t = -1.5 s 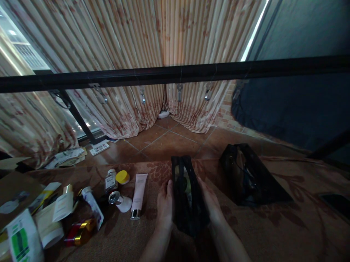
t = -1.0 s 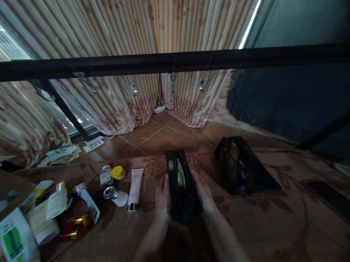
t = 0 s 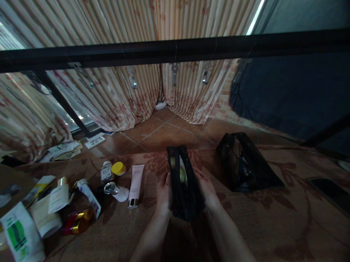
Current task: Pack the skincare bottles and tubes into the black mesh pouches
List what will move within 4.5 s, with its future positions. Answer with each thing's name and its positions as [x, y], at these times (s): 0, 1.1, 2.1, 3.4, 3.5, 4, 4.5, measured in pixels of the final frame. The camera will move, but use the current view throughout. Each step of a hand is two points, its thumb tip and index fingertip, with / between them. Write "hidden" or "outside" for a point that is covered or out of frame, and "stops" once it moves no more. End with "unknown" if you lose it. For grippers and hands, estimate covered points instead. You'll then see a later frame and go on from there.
left hand: [170, 172]/[175, 171] [171, 172]/[176, 172] [171, 173]/[175, 172] [172, 173]/[176, 173] [172, 173]/[176, 173] [169, 172]/[170, 169] [167, 173]/[166, 169]

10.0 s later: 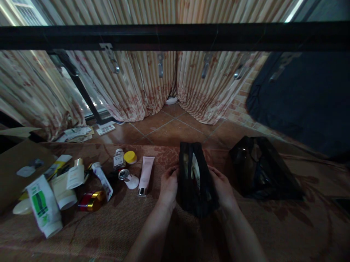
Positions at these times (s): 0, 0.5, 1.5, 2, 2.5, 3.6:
left hand: [181, 170]/[182, 167] [183, 169]/[183, 167] [186, 171]/[184, 168] [183, 168]/[184, 168] [178, 165]/[179, 165] [181, 160]/[187, 160]

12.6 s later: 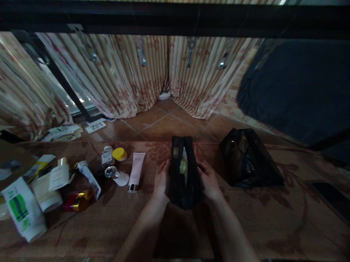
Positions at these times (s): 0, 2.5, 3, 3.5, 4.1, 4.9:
black mesh pouch: [184, 172] [185, 174] [185, 173] [184, 171] [186, 166] [191, 157]
right hand: [191, 164]/[188, 162] [190, 163]/[188, 163] [192, 162]/[189, 162] [202, 164]/[197, 164] [202, 195]/[198, 195] [198, 183]/[199, 179]

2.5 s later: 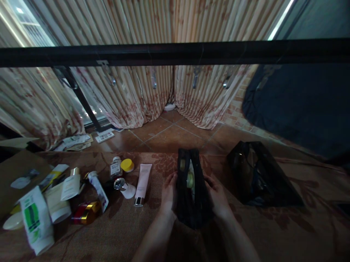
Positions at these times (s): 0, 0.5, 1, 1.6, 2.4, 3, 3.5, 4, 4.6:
black mesh pouch: [192, 188] [192, 187] [191, 185] [193, 179] [198, 170] stops
right hand: [197, 177]/[196, 176] [200, 176]/[197, 176] [210, 178]/[204, 177] [211, 212]/[207, 212] [206, 199]/[207, 194] [204, 191]/[212, 196] [208, 196]/[206, 184] [210, 195]/[206, 188] [208, 193]/[206, 183]

